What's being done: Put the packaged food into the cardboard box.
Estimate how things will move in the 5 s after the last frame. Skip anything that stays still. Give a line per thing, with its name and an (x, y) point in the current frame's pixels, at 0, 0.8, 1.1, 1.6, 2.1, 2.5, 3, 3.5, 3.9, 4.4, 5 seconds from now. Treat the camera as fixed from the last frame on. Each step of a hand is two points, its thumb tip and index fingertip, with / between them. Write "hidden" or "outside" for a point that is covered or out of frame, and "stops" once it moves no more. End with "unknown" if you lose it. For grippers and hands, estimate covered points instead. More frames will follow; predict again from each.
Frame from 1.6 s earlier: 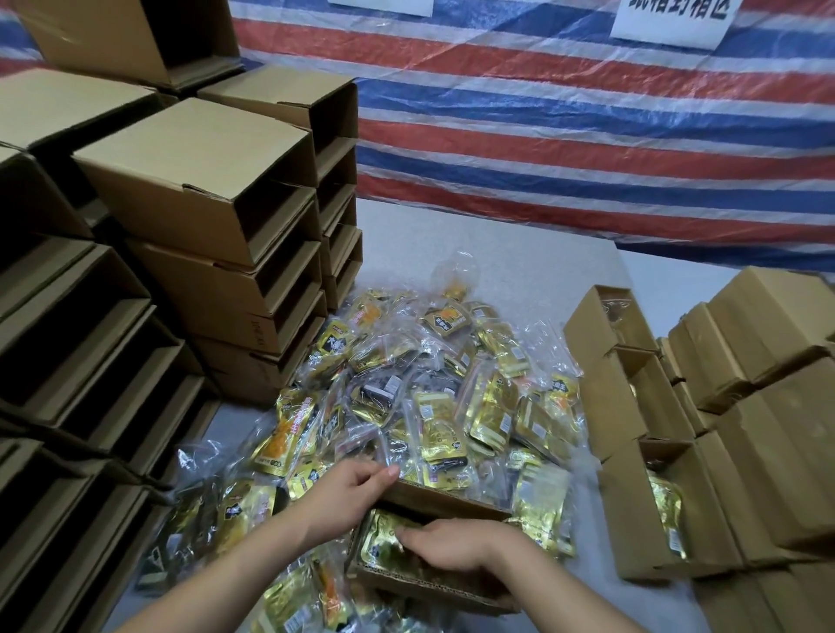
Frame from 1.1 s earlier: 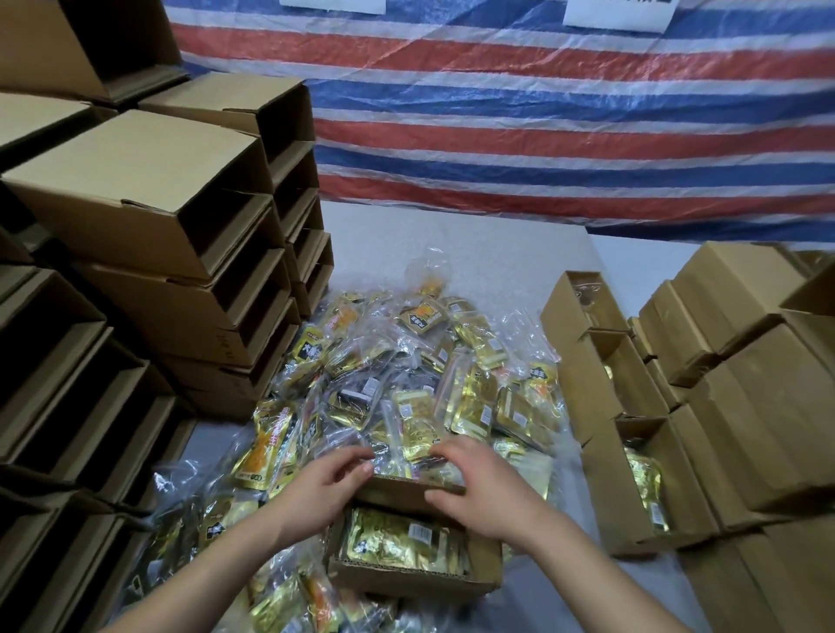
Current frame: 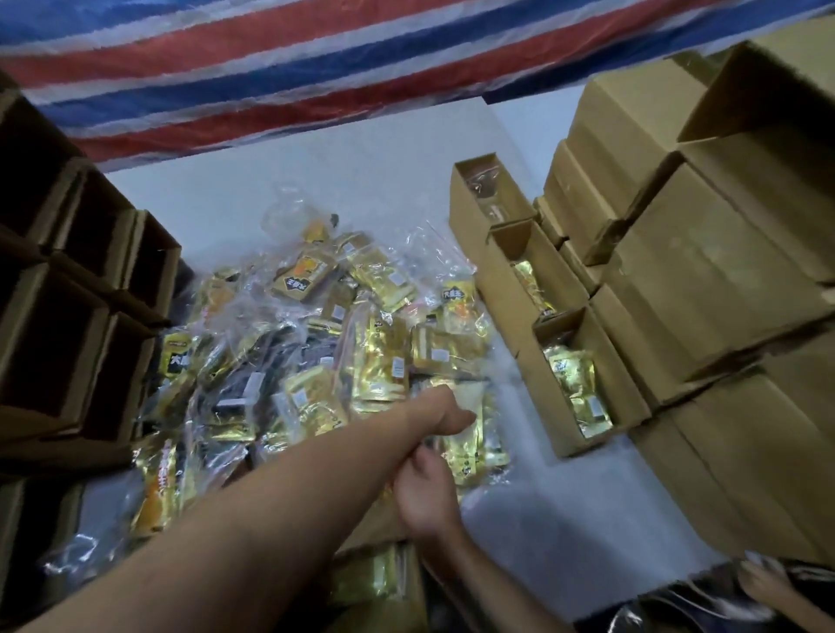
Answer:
open brown cardboard box: (372, 574) (372, 574) (372, 574) (372, 574) (362, 584) (353, 554) (348, 549) (349, 553) (347, 553) (348, 552) (357, 548)
clear bag of black and gold snack packets: (461, 433) (472, 393) (427, 351) (286, 359) (259, 416) (231, 584) (281, 579) (281, 583) (286, 576) (283, 583) (318, 575)
left hand: (471, 411)/(441, 400) (480, 394)/(457, 364) (442, 341)/(437, 299) (335, 380)/(281, 286) (260, 573)/(277, 502) (246, 509)/(230, 562) (248, 498)/(227, 551) (251, 499)/(229, 554) (250, 498)/(227, 557) (251, 497)/(230, 555) (248, 492)/(274, 525)
right hand: (390, 457)/(376, 472) (502, 389)/(502, 396) (450, 302)/(405, 309) (265, 341)/(265, 336) (273, 383)/(260, 372) (236, 599)/(239, 518) (268, 630)/(277, 532) (285, 578)/(320, 601) (281, 581)/(317, 594) (295, 580)/(313, 605) (333, 514)/(355, 525)

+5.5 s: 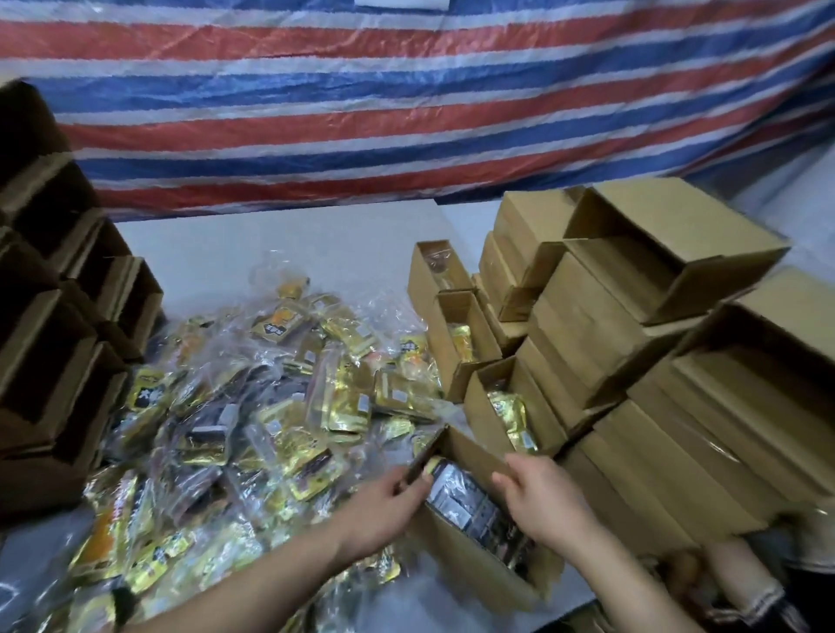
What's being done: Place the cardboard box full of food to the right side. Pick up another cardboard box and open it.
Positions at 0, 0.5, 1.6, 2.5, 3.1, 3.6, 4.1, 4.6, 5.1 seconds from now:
open brown cardboard box: (480, 519) (582, 568) (561, 500) hidden hidden hidden hidden hidden hidden
open brown cardboard box: outside outside outside outside outside outside outside outside (294, 348)
left hand: (431, 467)/(428, 462) (542, 534)/(540, 566) (530, 473)/(519, 496) (116, 288)/(140, 294) outside outside outside outside (155, 275)/(165, 295)
right hand: (493, 470)/(497, 480) (603, 536)/(608, 553) (573, 472)/(583, 453) (187, 263)/(188, 243) outside outside outside outside (262, 277)/(263, 278)

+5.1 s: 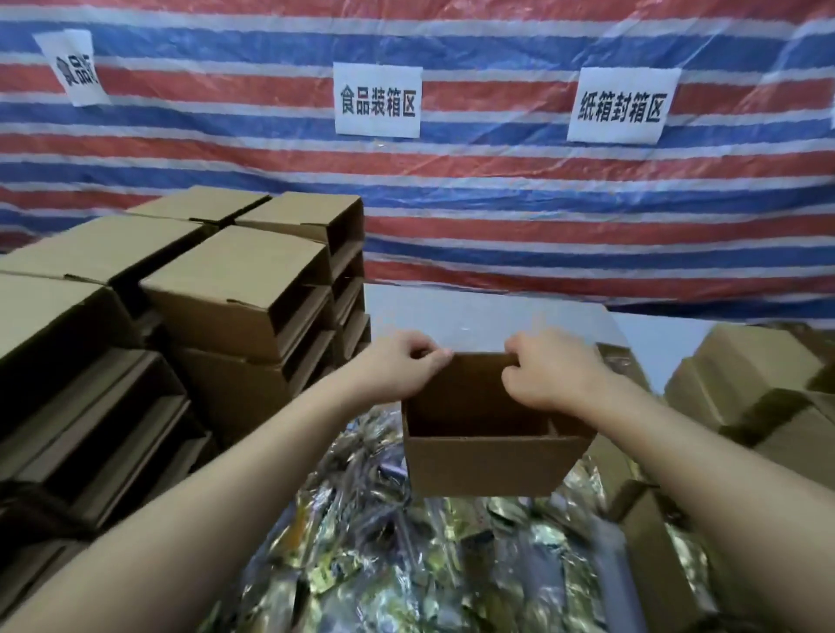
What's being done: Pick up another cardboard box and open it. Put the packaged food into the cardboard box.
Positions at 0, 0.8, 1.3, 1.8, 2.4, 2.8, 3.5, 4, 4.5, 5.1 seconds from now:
open brown cardboard box: (493, 424) (428, 616) (422, 599) (426, 593) (432, 585) (435, 582) (425, 578) (422, 573) (436, 575) (436, 601)
clear bag of black and gold snack packets: (391, 467) (391, 467) (391, 467) (397, 469) (404, 463) (398, 459) (384, 486) (400, 479) (393, 437) (407, 414)
left hand: (449, 350)/(443, 364) (406, 547)/(406, 557) (403, 514)/(397, 540) (404, 492)/(363, 450) (427, 459)/(391, 432) (390, 496)/(387, 431) (358, 498)/(360, 486) (391, 515)/(384, 456) (400, 456)/(378, 431) (414, 421)/(419, 423)
right hand: (509, 365)/(510, 367) (464, 566)/(459, 569) (459, 562)/(456, 565) (452, 548)/(448, 546) (461, 547)/(454, 543) (463, 542)/(456, 541) (450, 532)/(442, 530) (448, 531)/(444, 531) (446, 520)/(454, 536) (461, 480)/(459, 485)

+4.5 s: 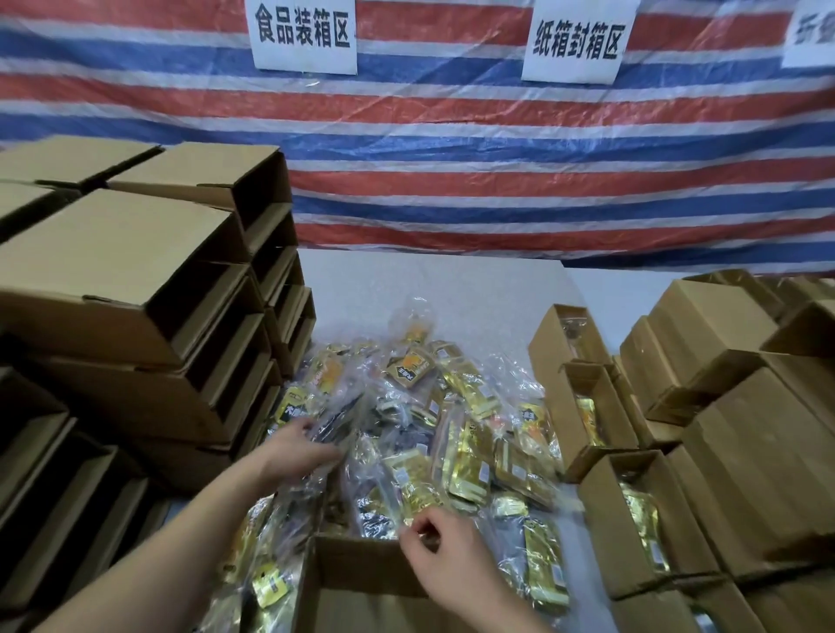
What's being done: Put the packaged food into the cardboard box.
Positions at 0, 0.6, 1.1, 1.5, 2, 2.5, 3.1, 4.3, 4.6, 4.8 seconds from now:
open brown cardboard box: (385, 590) (385, 621) (385, 621) (385, 621) outside outside (378, 632) (385, 632) (394, 630) outside
clear bag of black and gold snack packets: (337, 431) (346, 411) (449, 400) (460, 391) (462, 423) (407, 563) (361, 624) outside outside outside
left hand: (345, 452)/(321, 424) (354, 419)/(361, 419) (440, 382)/(444, 360) (439, 383)/(444, 353) (357, 592)/(363, 561) (336, 549)/(349, 573) (334, 545)/(313, 602) (341, 553)/(326, 607) stops
right hand: (396, 524)/(407, 537) (410, 479)/(410, 484) (435, 362)/(415, 360) (443, 362)/(418, 367) (482, 424)/(457, 402) (364, 578)/(337, 547) outside outside (381, 541)/(378, 561) (389, 516)/(381, 509)

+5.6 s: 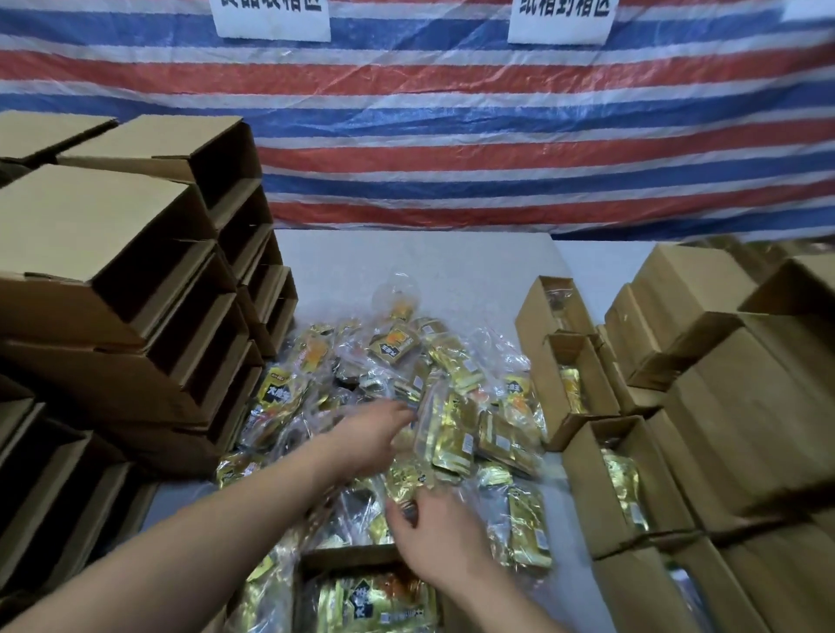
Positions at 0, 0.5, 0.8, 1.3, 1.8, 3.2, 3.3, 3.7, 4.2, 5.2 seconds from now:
open brown cardboard box: (378, 594) (378, 594) (378, 594) (378, 594) (378, 594) (378, 594) (388, 615) (383, 612) (382, 602) (373, 598)
clear bag of gold snack packets: (402, 467) (421, 469) (426, 459) (385, 393) (420, 392) (441, 397) (452, 395) (419, 455) (358, 603) (349, 598)
left hand: (398, 440)/(423, 409) (392, 493)/(439, 456) (414, 488)/(433, 451) (381, 374)/(373, 373) (356, 329)/(397, 365) (360, 540)/(361, 496) (347, 581)/(352, 531) (329, 534)/(329, 568) (321, 511)/(325, 555) (314, 515)/(302, 561)
right hand: (383, 499)/(409, 520) (397, 495)/(413, 508) (396, 490)/(411, 499) (427, 466)/(422, 483) (487, 349)/(434, 357) (429, 369)/(390, 359) (435, 354)/(405, 345) (375, 470)/(353, 428) (347, 628)/(340, 580) (328, 604)/(361, 629)

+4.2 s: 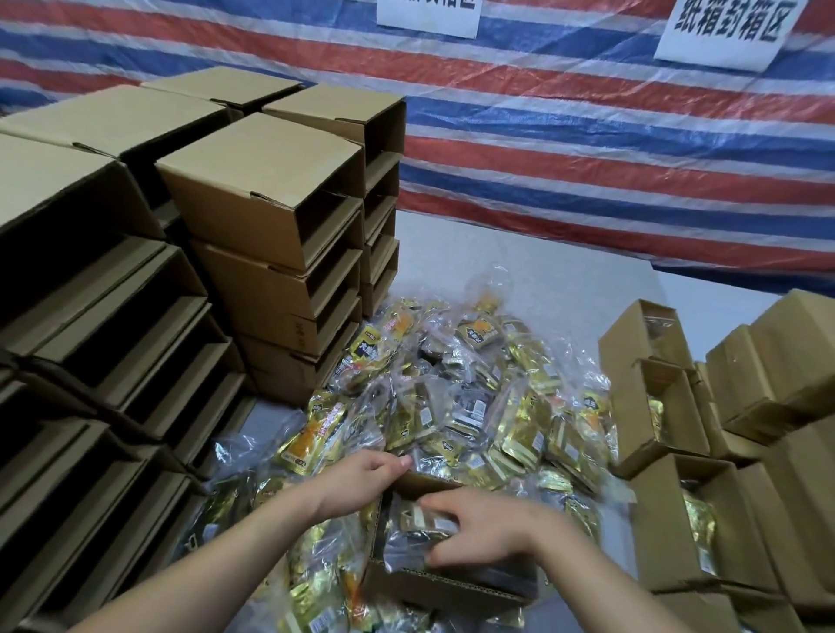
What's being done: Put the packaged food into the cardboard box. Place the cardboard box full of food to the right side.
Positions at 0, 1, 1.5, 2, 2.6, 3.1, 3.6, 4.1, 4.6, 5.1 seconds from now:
open brown cardboard box: (450, 548) (441, 543) (442, 544) (445, 545) (503, 466) (634, 354) (694, 301) (699, 302) (684, 297) (691, 301)
clear bag of gold snack packets: (437, 538) (419, 537) (420, 540) (738, 267) stops
left hand: (412, 453)/(410, 491) (403, 455)/(388, 490) (408, 456)/(385, 489) (405, 449)/(399, 484) (469, 377)/(471, 375) (647, 361)/(608, 364) (693, 285)/(667, 298) (702, 289)/(704, 303) (679, 283)/(688, 290) (689, 285)/(698, 291)
right hand: (424, 555)/(416, 518) (403, 534)/(425, 565) (421, 531)/(444, 552) (449, 478)/(448, 434) (523, 419)/(526, 426) (687, 351)/(686, 355) (746, 307)/(750, 293) (749, 294)/(749, 282) (726, 291)/(725, 279) (731, 295)/(732, 283)

